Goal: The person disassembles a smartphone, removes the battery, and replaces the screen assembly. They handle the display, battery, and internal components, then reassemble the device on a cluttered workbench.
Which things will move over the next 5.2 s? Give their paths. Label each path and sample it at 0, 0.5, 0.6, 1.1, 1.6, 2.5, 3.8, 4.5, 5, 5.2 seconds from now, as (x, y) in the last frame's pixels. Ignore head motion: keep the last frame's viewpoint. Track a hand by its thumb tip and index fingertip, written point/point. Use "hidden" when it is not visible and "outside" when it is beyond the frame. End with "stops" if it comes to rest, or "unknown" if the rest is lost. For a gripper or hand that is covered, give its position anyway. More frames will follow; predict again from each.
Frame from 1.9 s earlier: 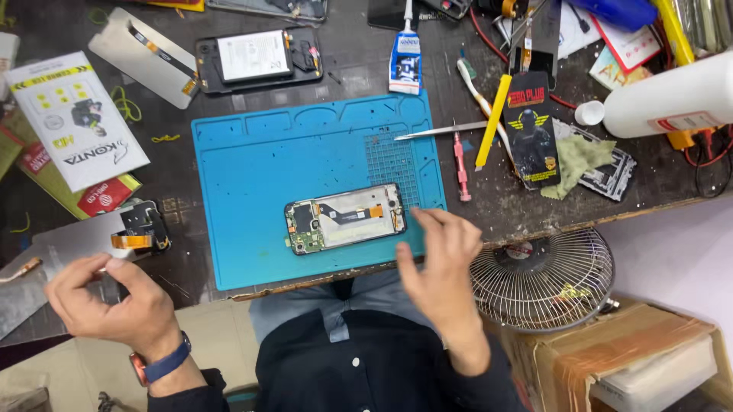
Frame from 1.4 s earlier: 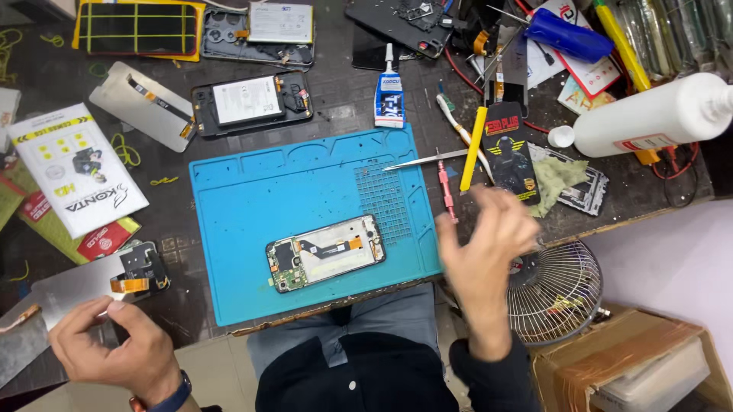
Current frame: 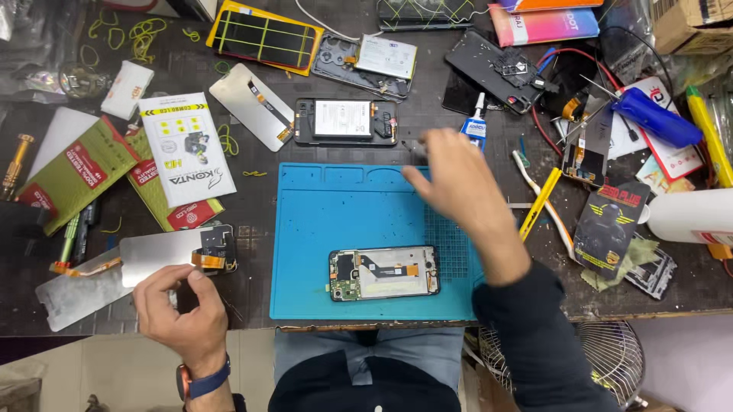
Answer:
white phone battery: (342, 119) (313, 118) (313, 119) (306, 114) (298, 105) (299, 108) (326, 118) (327, 115) (324, 120) (324, 120)
black phone back cover with camera cutout: (346, 122) (317, 122) (317, 123) (310, 117) (304, 110) (300, 111) (325, 121) stops
right hand: (405, 170)/(425, 139) (362, 154)/(374, 130) (365, 156)/(375, 132) (356, 161)/(369, 110) (341, 141)/(358, 93) (322, 156)/(330, 91) (348, 151)/(357, 103) (349, 139)/(351, 107) (342, 143)/(348, 114) (343, 147)/(348, 114)

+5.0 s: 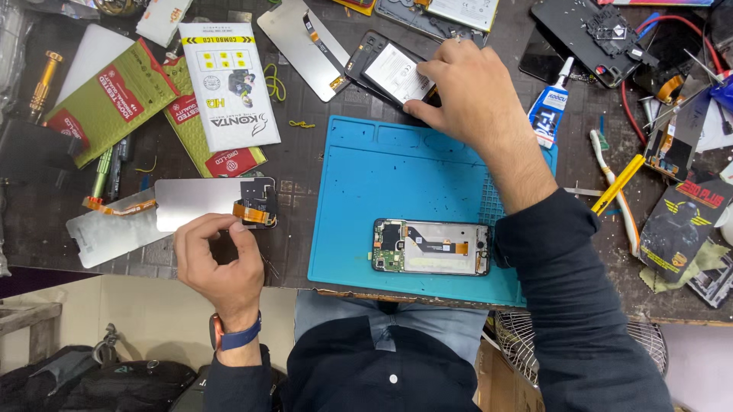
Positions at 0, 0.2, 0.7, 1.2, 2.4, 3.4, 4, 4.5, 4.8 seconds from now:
white phone battery: (397, 74) (397, 75) (398, 66) (413, 32) (422, 60) (493, 87) (467, 70) (463, 78) (456, 84)
black phone back cover with camera cutout: (394, 74) (393, 75) (405, 84) stops
small black motherboard cover: hidden hidden hidden hidden hidden (485, 69) (457, 54) (447, 65) (437, 73)
left hand: (239, 221)/(231, 222) (238, 221)/(231, 222) (238, 222)/(231, 222) (239, 221)/(233, 223) (241, 221)/(235, 222) (238, 222)/(233, 223) (263, 223)/(248, 219) (414, 89)/(389, 36) (441, 94)/(422, 29)
right hand: (412, 104)/(425, 71) (412, 109)/(425, 71) (420, 93)/(425, 76) (452, 51)/(449, 41) (451, 76)/(446, 63) (531, 97)/(504, 90) (498, 77)/(478, 79) (485, 85)/(473, 82) (474, 93)/(468, 90)

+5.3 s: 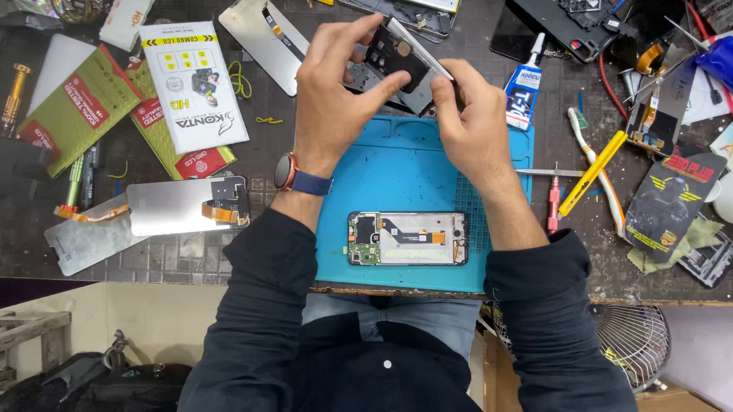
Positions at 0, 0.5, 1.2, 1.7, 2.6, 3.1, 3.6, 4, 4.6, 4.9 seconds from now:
white phone battery: (416, 63) (479, 46) (551, 36) (553, 25) outside outside (522, 65) (413, 137) (360, 168) (359, 168)
small black motherboard cover: (395, 55) (332, 30) (343, 53) (350, 62) (362, 65) (367, 57) stops
blue and white glue tube: (522, 93) (522, 93) (522, 93) (522, 93) (522, 93) (522, 93) (522, 93) (522, 93) (535, 94) (570, 126)
left hand: (405, 81)/(377, 21) (342, 31)/(332, 19) (323, 61)/(323, 31) (319, 72)/(333, 35) (332, 60)/(338, 44) (333, 53)/(338, 42) (382, 57)/(374, 34) (395, 135)/(396, 126) (348, 159)/(352, 151) (347, 160)/(349, 151)
right hand: (435, 79)/(428, 74) (514, 47)/(494, 39) (589, 37)/(559, 36) (595, 35)/(558, 48) outside/(712, 100) outside (598, 55)/(565, 74) (493, 80)/(456, 107) (517, 116)/(551, 100) (551, 154)/(578, 142)

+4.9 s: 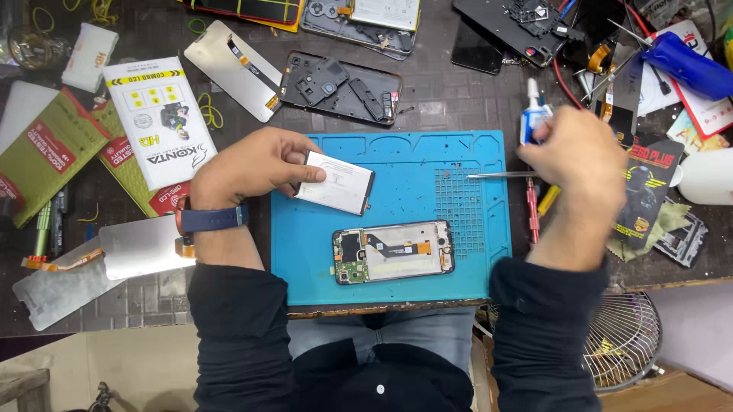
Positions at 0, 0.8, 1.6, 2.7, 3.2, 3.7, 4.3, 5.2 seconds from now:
white phone battery: (336, 183) (341, 186) (336, 177) (321, 146) (283, 134) (299, 133) (278, 152) (293, 183)
blue and white glue tube: (535, 124) (554, 139) stops
dark phone back cover holding screws: (512, 22) hidden hidden (469, 89) (461, 83) (466, 94) (499, 76) (565, 31)
left hand: (322, 177)/(325, 167) (327, 180)/(328, 170) (323, 171)/(325, 162) (301, 142)/(312, 128) (289, 74)/(316, 140) (289, 66)/(335, 143) (279, 108)/(288, 103) (298, 167)/(319, 147)

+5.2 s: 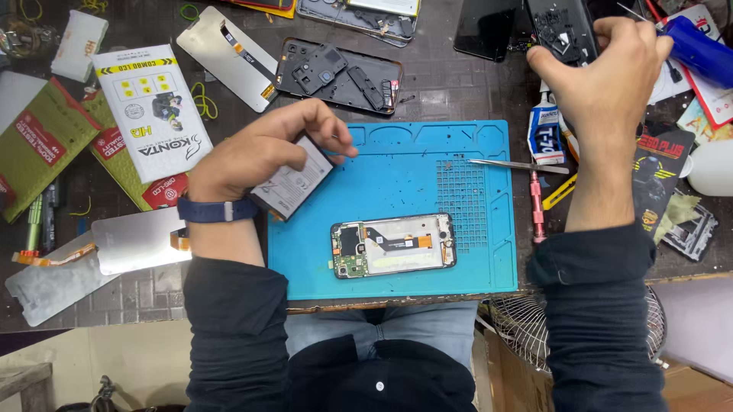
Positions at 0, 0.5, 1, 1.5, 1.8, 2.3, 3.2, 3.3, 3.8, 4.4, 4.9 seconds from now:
white phone battery: (291, 179) (241, 153) (195, 96) (375, 139) (476, 150) (534, 251) (515, 247) (516, 246) (506, 259) (512, 236) (475, 280)
dark phone back cover holding screws: (562, 29) (543, 20) (553, 17) stops
silver display panel with black flex cable: (229, 58) (229, 58) (229, 58) (229, 58) (229, 58) (232, 33) (179, 25) (170, 33) (204, 61) (205, 42) (186, 40)
left hand: (296, 162)/(317, 142) (232, 138)/(231, 92) (178, 87)/(130, 47) (363, 118)/(355, 78) (346, 79)/(344, 57) (262, 65)/(261, 33) (210, 57)/(176, 14) (202, 63)/(157, 16) (244, 73)/(207, 43) (254, 63)/(230, 38) (356, 159)/(348, 131)
right hand: (549, 69)/(592, 42) (523, 49)/(578, 20) (520, 45)/outside (383, 179)/(387, 170) (501, 186)/(487, 178) (563, 264)/(549, 258) (551, 264)/(542, 259) (549, 264)/(542, 261) (533, 277)/(528, 271) (543, 256)/(534, 250) (508, 305)/(486, 294)

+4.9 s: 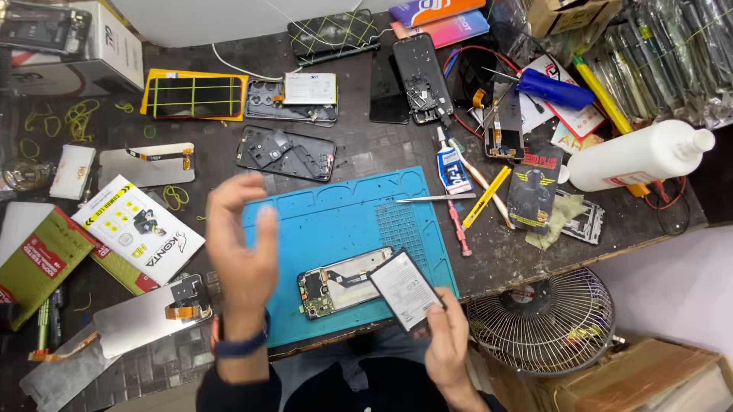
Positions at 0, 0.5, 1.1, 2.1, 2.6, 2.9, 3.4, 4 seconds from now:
white phone battery: (405, 291) (337, 310) (271, 282) (267, 274) stops
dark phone back cover holding screws: (423, 78) (423, 78) (423, 78) (423, 78) (423, 78) (423, 78) (407, 67) (458, 56)
black screen protector packet: (534, 185) (534, 185) (555, 179) (539, 170) (531, 167) stops
dark display panel with orange flex cable: (503, 120) (503, 120) (503, 120) (505, 103) (538, 95) (529, 112) stops
left hand: (267, 211)/(256, 193) (315, 290)/(308, 270) (251, 268)/(240, 255) (244, 264)/(230, 253) stops
right hand: (435, 304)/(418, 301) (394, 315)/(387, 299) (565, 193)/(575, 194) (495, 124)/(505, 108) (552, 111)/(552, 109) (454, 110)/(468, 95) (402, 103)/(435, 70) (450, 90)/(489, 67)

